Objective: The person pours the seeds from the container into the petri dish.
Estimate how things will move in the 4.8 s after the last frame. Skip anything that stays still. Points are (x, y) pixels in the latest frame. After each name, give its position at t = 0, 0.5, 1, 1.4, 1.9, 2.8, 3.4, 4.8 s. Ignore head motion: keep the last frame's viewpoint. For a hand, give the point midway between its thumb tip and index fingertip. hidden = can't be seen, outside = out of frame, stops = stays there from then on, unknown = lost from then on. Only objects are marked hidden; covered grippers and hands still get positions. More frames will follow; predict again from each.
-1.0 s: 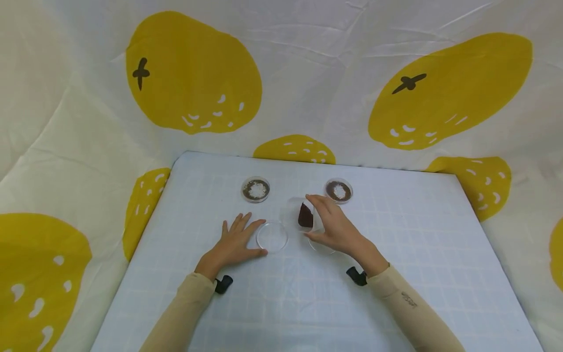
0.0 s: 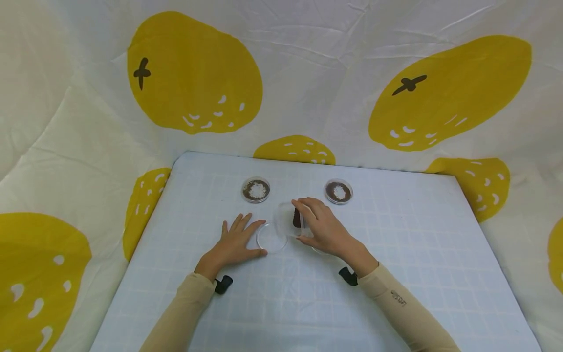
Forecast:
right hand: (294, 222) (292, 222) (291, 223) (293, 222) (291, 224) (286, 228) stops

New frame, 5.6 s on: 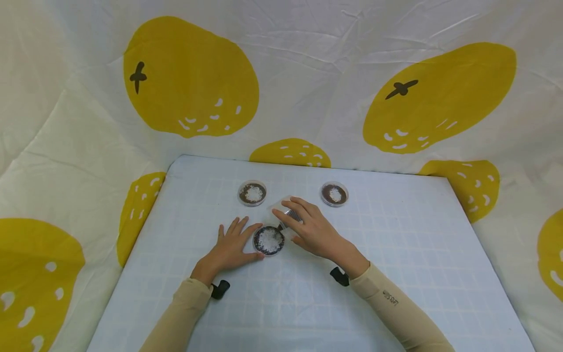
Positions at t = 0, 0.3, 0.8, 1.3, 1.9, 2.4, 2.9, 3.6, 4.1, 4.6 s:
clear plastic seed container: (285, 217) (286, 217) (287, 218) (285, 220) (287, 221) (293, 219) (302, 217) (326, 212) (347, 210) (368, 209)
right hand: (281, 228) (282, 228) (282, 229) (286, 224) (291, 223) (297, 223) (307, 220) (333, 214) (354, 214) (374, 214)

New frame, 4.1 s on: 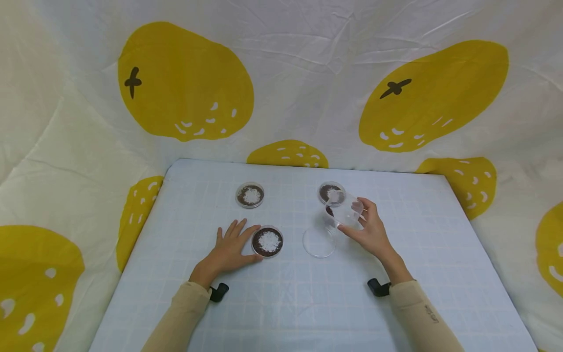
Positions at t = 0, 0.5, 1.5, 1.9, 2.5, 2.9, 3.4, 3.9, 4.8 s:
clear plastic seed container: (344, 210) (365, 209) (380, 210) stops
right hand: (351, 214) (371, 213) (391, 212) (392, 212) (395, 208) (390, 206) (370, 211) (349, 224) (329, 243)

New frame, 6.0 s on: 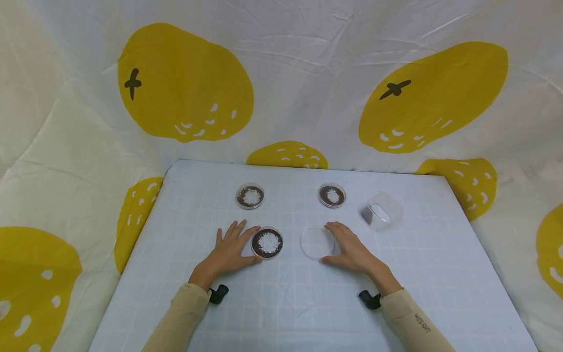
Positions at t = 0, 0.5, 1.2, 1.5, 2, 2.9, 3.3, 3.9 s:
clear petri dish lid: (317, 242) (310, 243) (301, 244) (300, 244) (297, 242) (288, 240) (281, 239) (275, 240)
right hand: (323, 245) (315, 244) (306, 245) (303, 244) (298, 241) (287, 240) (281, 239) (274, 241)

